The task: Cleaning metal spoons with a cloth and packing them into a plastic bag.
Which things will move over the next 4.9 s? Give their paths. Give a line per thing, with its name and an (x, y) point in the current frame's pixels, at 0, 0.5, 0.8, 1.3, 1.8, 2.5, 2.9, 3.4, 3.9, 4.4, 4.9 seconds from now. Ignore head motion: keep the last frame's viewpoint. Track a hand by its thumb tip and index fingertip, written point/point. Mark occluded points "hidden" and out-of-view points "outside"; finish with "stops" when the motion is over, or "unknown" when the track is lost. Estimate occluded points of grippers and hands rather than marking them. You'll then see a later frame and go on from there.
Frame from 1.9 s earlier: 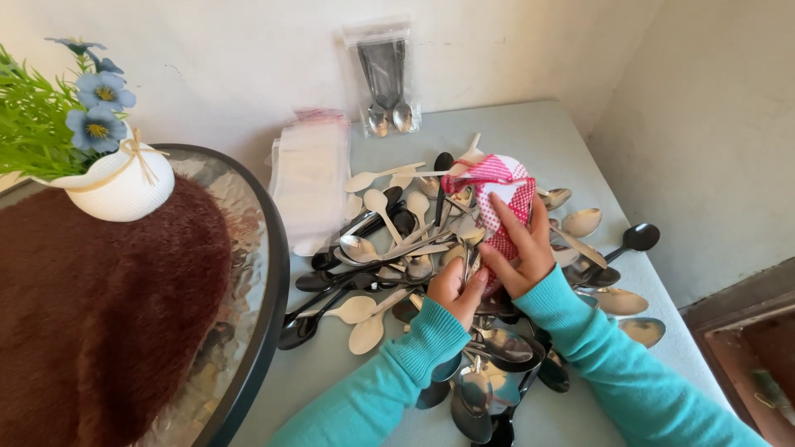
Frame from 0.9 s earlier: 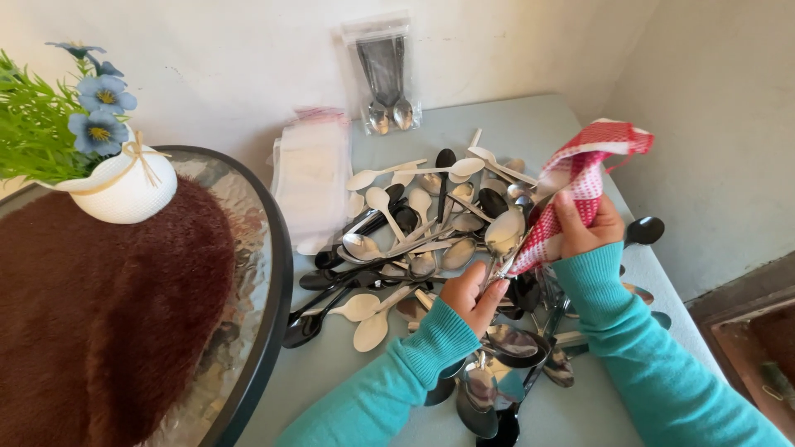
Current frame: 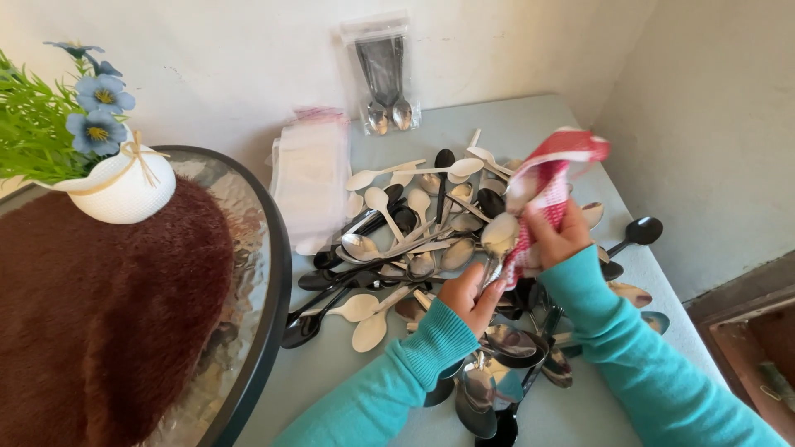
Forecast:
red and white checked cloth: (549, 186) (576, 182) (521, 219) (556, 190) (509, 224) (505, 233) (544, 211) (552, 189) (541, 214) (534, 219) (571, 210)
pair of metal spoons: (499, 240) (502, 240) (488, 229) (502, 235) (484, 225) (486, 226) (506, 234) (484, 230) (493, 235) (497, 241) (504, 228)
left hand: (501, 280)/(482, 299) (502, 278)/(480, 299) (494, 270)/(475, 292) (501, 278)/(483, 297) (487, 271)/(477, 287) (481, 263)/(486, 277) (495, 275)/(495, 290) (481, 267)/(483, 282) (475, 279)/(473, 270) (482, 281)/(483, 257) (497, 278)/(487, 268)
right hand: (519, 204)/(530, 196) (546, 190)/(562, 185) (503, 214)/(508, 221) (526, 199)/(534, 195) (490, 238)/(495, 222) (488, 245)/(489, 233) (522, 211)/(530, 207) (543, 216)/(551, 192) (495, 241)/(516, 211) (493, 249)/(507, 220) (548, 217)/(552, 206)

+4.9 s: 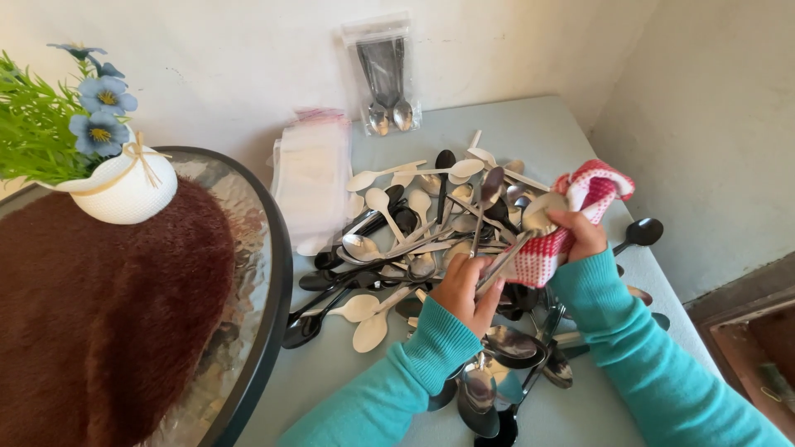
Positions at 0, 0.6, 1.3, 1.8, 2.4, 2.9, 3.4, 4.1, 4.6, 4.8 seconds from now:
red and white checked cloth: (574, 211) (563, 211) (559, 188) (490, 215) (540, 186) (579, 170) (568, 184) (609, 185) (601, 183) (562, 194)
pair of metal spoons: (507, 228) (500, 221) (495, 210) (480, 262) (507, 257) (509, 240) (503, 235) (517, 236) (519, 241) (507, 259)
left hand: (500, 278)/(490, 268) (486, 271)/(485, 286) (479, 264)/(483, 299) (484, 264)/(484, 298) (495, 274)/(491, 311) (492, 271)/(488, 312) (487, 269)/(485, 308) (504, 282)/(493, 304) stops
right hand: (551, 218)/(554, 206) (575, 188)/(568, 190) (578, 197)/(561, 163) (511, 230)/(508, 202) (523, 225)/(554, 203) (555, 205)/(568, 186) (538, 220)/(548, 209) (557, 210)/(582, 188) (569, 214)/(578, 191) (536, 216)/(527, 197)

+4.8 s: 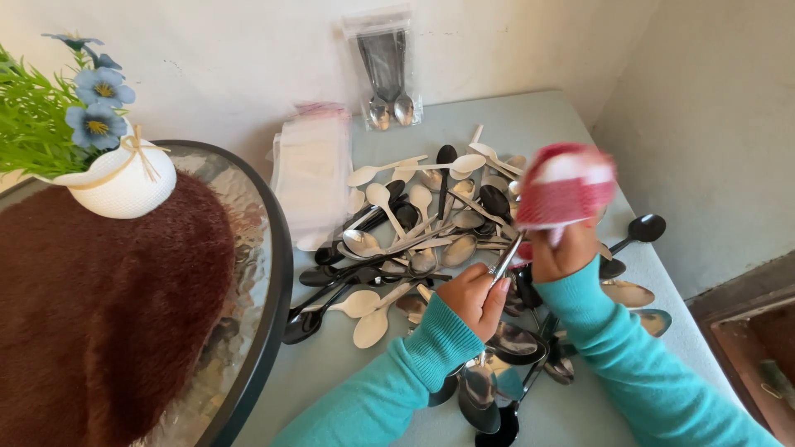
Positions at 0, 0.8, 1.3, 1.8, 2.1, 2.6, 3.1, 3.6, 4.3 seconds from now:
red and white checked cloth: (565, 189) (631, 176) (612, 177) (531, 231) (534, 246) (550, 230) (533, 248) (525, 243) (522, 240)
pair of metal spoons: (509, 255) (527, 241) (529, 244) (515, 225) (527, 231) (531, 224) (508, 248) (501, 259) (502, 254)
left hand: (506, 281)/(495, 299) (510, 286)/(496, 300) (510, 287)/(496, 306) (511, 285)/(495, 307) (507, 279)/(484, 319) (504, 275)/(480, 321) (503, 275)/(485, 319) (503, 277)/(491, 314) (510, 283)/(489, 313)
right hand: (539, 211)/(531, 192) (580, 194)/(675, 183) (587, 185)/(590, 167) (539, 223)/(524, 210) (574, 187)/(523, 196) (578, 205)/(545, 183) (555, 209)/(552, 203) (516, 227)/(527, 200) (513, 234)/(525, 203)

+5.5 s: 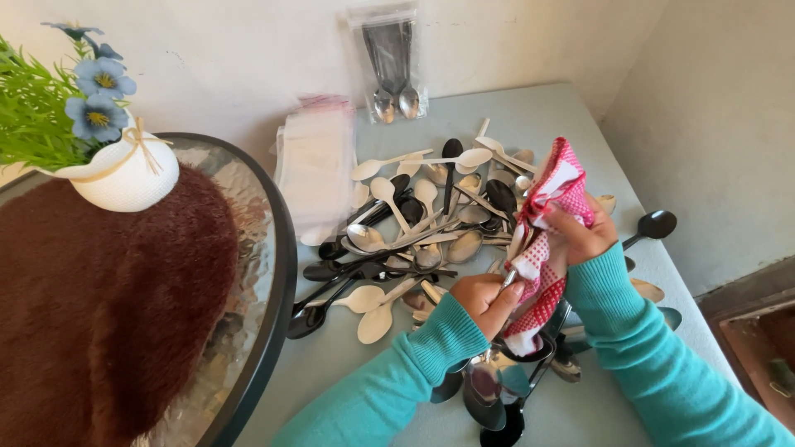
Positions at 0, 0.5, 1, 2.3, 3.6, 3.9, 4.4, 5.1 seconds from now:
red and white checked cloth: (547, 236) (579, 202) (551, 235) (559, 217) (495, 218) (515, 216) (475, 269) (493, 241)
pair of metal spoons: (517, 263) (532, 244) (523, 265) (528, 261) (492, 253) (503, 253) (499, 206) (471, 208)
left hand: (524, 283)/(499, 316) (522, 287)/(492, 319) (527, 296)/(503, 324) (522, 288)/(497, 315) (504, 264)/(488, 297) (512, 271)/(496, 302) (500, 272)/(494, 294) (479, 258)/(487, 297)
right hand: (535, 214)/(548, 193) (588, 184)/(599, 175) (539, 233)/(541, 197) (573, 195)/(569, 184) (507, 233)/(502, 217) (532, 216)/(528, 204) (485, 277)/(478, 261) (503, 242)/(499, 229)

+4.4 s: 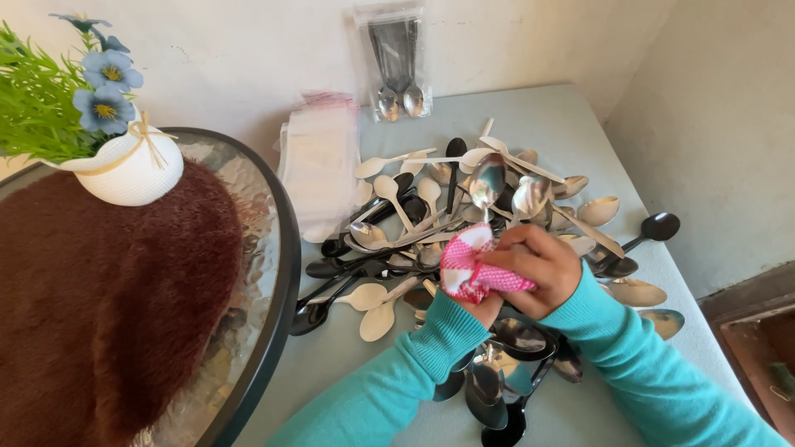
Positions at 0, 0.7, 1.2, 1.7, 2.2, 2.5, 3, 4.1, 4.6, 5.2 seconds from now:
red and white checked cloth: (478, 267) (497, 239) (509, 230) (593, 190) (489, 239) (546, 202) (537, 202) (563, 243) (562, 237) (583, 200)
pair of metal spoons: (503, 205) (475, 206) (484, 209) (519, 221) (511, 205) (515, 247) (514, 250) (542, 240) stops
left hand: (503, 271)/(496, 293) (483, 257)/(490, 296) (494, 259)/(483, 304) (506, 273)/(488, 306) (507, 266)/(486, 301) (520, 279)/(501, 311) (523, 283)/(501, 311) (525, 291)/(492, 334) (521, 286)/(489, 324) (524, 282)/(487, 322)
right hand: (488, 276)/(481, 260) (507, 241)/(503, 228) (516, 233)/(511, 223) (604, 187)/(612, 170) (513, 252)/(499, 232) (556, 205)/(560, 189) (548, 208)/(550, 189) (593, 199)/(569, 180) (565, 217)/(549, 200) (561, 199)/(579, 186)

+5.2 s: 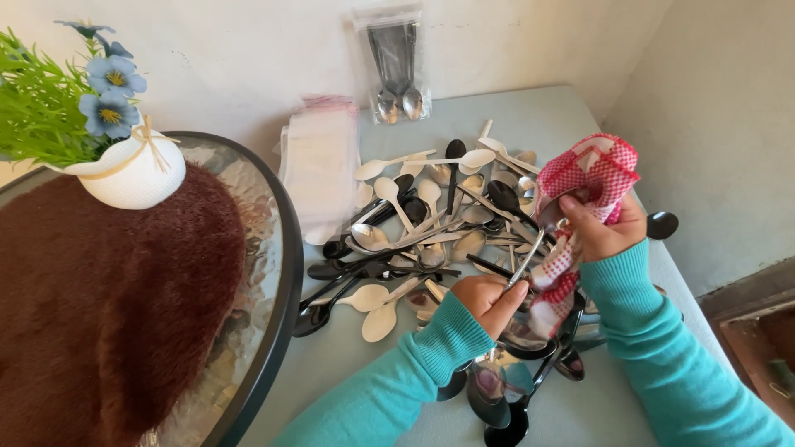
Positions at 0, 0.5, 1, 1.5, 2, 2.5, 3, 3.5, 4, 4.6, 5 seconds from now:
red and white checked cloth: (584, 199) (526, 205) (548, 199) (544, 199) (514, 221) (550, 211) (569, 225) (591, 206) (543, 210) (513, 235) (513, 267)
pair of metal spoons: (538, 242) (508, 241) (516, 236) (514, 241) (497, 258) (521, 242) (534, 239) (539, 237) (516, 244) (505, 217) (498, 214)
left hand: (527, 281)/(490, 320) (507, 258)/(485, 309) (522, 273)/(492, 309) (521, 273)/(492, 307) (515, 268)/(493, 304) (527, 285)/(498, 312) (527, 286)/(497, 311) (524, 280)/(495, 313) (521, 279)/(494, 308) (511, 261)/(489, 296) (517, 268)/(487, 300)
right hand: (562, 198)/(580, 185) (523, 229)/(524, 199) (542, 219)/(550, 184) (539, 221)/(545, 188) (511, 252)/(509, 223) (541, 218)/(561, 172) (555, 208)/(570, 193) (582, 190)/(601, 184) (547, 216)/(555, 177) (520, 245)/(509, 219) (511, 269)/(492, 249)

